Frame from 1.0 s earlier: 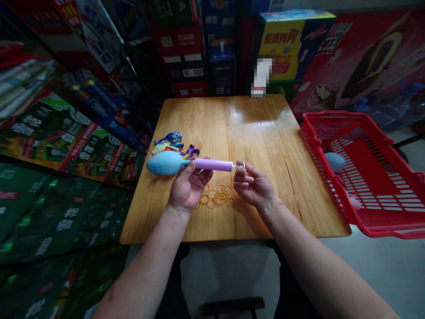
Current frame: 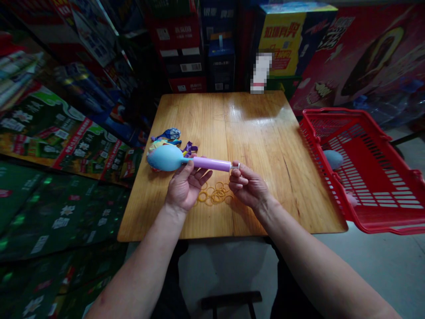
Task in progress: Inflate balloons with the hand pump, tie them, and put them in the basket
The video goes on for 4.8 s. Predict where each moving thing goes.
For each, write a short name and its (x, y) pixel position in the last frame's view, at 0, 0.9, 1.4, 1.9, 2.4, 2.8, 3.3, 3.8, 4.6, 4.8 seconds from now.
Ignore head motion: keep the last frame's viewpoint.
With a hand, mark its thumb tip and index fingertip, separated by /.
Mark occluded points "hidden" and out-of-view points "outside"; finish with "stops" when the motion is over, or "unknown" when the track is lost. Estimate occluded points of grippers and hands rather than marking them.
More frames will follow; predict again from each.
light blue balloon: (165, 159) (162, 156) (161, 157) (166, 160) (166, 158) (140, 153) (147, 154) (156, 156) (142, 155) (160, 155)
purple hand pump: (212, 164) (207, 163) (212, 163) (214, 165) (213, 166) (195, 157) (201, 161) (209, 164) (199, 159) (211, 165)
left hand: (192, 161)/(194, 156) (185, 156)/(188, 153) (194, 160)/(197, 154) (195, 162)/(198, 157) (191, 161)/(196, 156) (175, 156)/(180, 151) (178, 156)/(183, 153) (187, 157)/(191, 154) (178, 157)/(183, 152) (193, 162)/(197, 156)
right hand: (235, 163)/(235, 164) (238, 162)/(238, 160) (236, 164)/(236, 162) (238, 164)/(238, 162) (239, 163)/(240, 162) (249, 158)/(250, 157) (242, 161)/(243, 159) (239, 164)/(239, 161) (244, 160)/(245, 159) (234, 166)/(234, 164)

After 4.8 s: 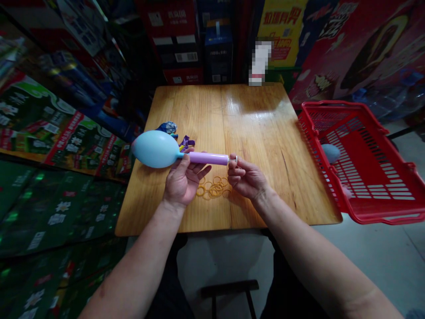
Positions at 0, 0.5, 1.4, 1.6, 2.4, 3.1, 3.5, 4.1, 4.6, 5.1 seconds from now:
light blue balloon: (155, 149) (153, 149) (130, 145) (152, 150) (150, 146) (137, 142) (139, 150) (148, 149) (152, 149) (134, 150)
purple hand pump: (209, 159) (206, 160) (189, 152) (205, 159) (206, 159) (197, 157) (204, 160) (208, 160) (207, 161) (198, 157)
left hand: (190, 156)/(194, 150) (184, 155)/(190, 150) (169, 149)/(176, 145) (180, 153)/(187, 148) (182, 153)/(187, 150) (171, 150)/(178, 147) (184, 156)/(189, 148) (187, 156)/(192, 151) (187, 156)/(192, 152) (174, 153)/(180, 147)
right hand: (231, 160)/(232, 158) (231, 160)/(232, 158) (243, 154)/(243, 152) (235, 159)/(234, 157) (235, 158)/(235, 156) (237, 157)/(237, 155) (228, 160)/(227, 159) (231, 160)/(231, 158) (232, 160)/(232, 159) (239, 156)/(240, 154)

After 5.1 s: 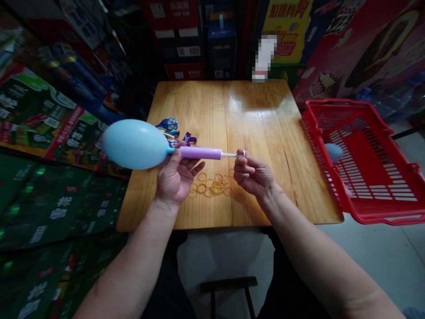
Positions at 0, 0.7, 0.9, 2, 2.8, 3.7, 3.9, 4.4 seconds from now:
light blue balloon: (135, 144) (149, 141) (144, 139) (150, 142) (142, 140) (130, 138) (147, 146) (122, 144)
purple hand pump: (201, 153) (209, 157) (204, 154) (209, 157) (208, 156) (198, 152) (210, 159) (194, 149)
left hand: (177, 148)/(182, 143) (187, 152)/(193, 147) (179, 147)/(185, 144) (188, 152)/(194, 147) (185, 150)/(190, 147) (175, 147)/(182, 143) (184, 152)/(190, 147) (175, 148)/(182, 144)
right hand: (242, 152)/(243, 151) (233, 157)/(233, 155) (238, 153)/(239, 152) (234, 156)/(234, 155) (235, 154)/(235, 153) (242, 151)/(242, 150) (237, 154)/(238, 154) (242, 150)/(243, 150)

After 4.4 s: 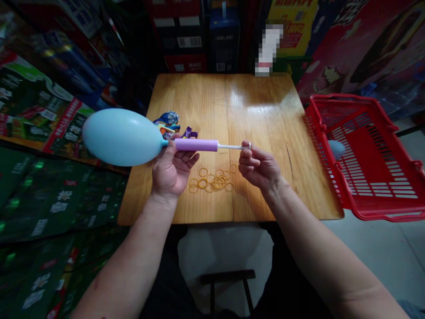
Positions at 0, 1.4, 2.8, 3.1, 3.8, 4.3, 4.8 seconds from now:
light blue balloon: (123, 137) (128, 128) (146, 132) (143, 136) (143, 131) (146, 132) (142, 136)
purple hand pump: (196, 144) (198, 146) (210, 153) stops
left hand: (177, 143)/(184, 139) (176, 141)/(182, 138) (187, 146)/(193, 142) stops
right hand: (244, 146)/(245, 146) (244, 147)/(245, 146) (236, 152)/(236, 152) (235, 153)/(234, 152) (235, 152)/(235, 152) (233, 155)/(233, 153) (237, 151)/(237, 151)

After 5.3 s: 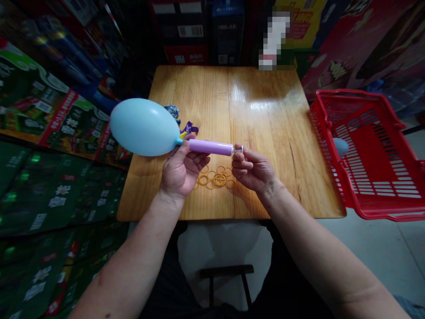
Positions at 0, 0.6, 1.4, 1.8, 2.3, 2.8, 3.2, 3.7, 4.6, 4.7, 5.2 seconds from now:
light blue balloon: (145, 128) (145, 127) (127, 124) (138, 125) (145, 122) (144, 126) (116, 126) (141, 119) (97, 120) (107, 114) (110, 114)
purple hand pump: (211, 147) (211, 147) (201, 142) (209, 146) (212, 148) (209, 148) (196, 142) (211, 150) (225, 146) (223, 145) (209, 152)
left hand: (187, 140)/(194, 136) (188, 140)/(196, 136) (177, 135)/(184, 131) (184, 138)/(191, 135) (190, 141)/(196, 136) (189, 141)/(195, 137) (174, 135)/(180, 131) (191, 141)/(194, 137) (147, 132)/(152, 130) (148, 131)/(155, 130) (156, 131)/(162, 132)
right hand: (238, 147)/(238, 147) (238, 147)/(238, 147) (246, 143)/(247, 142) (241, 145)/(241, 145) (240, 148)/(240, 147) (238, 150)/(236, 148) (247, 145)/(244, 144) (236, 146)/(232, 152) (237, 144)/(239, 151) (234, 145)/(238, 151) (214, 155)/(218, 150)

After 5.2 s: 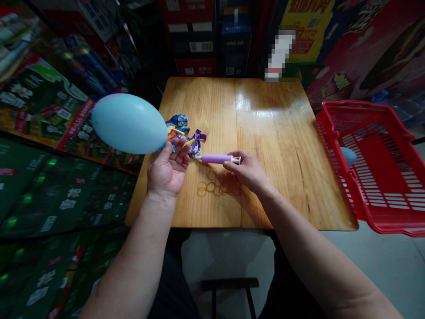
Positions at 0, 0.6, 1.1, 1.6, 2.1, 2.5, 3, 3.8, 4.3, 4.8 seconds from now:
light blue balloon: (129, 124) (138, 127) (165, 133) (189, 141) (187, 144) (187, 228) outside outside outside outside
left hand: (169, 140)/(175, 140) (177, 143)/(182, 143) (203, 153)/(206, 154) (224, 163)/(228, 164) (220, 168)/(225, 168) (229, 258)/(230, 239) outside outside outside outside
right hand: (223, 163)/(226, 158) (227, 159)/(231, 147) (220, 167)/(220, 169) (219, 170)/(225, 174) (221, 174)/(225, 181) (224, 263)/(219, 257) outside outside outside unknown

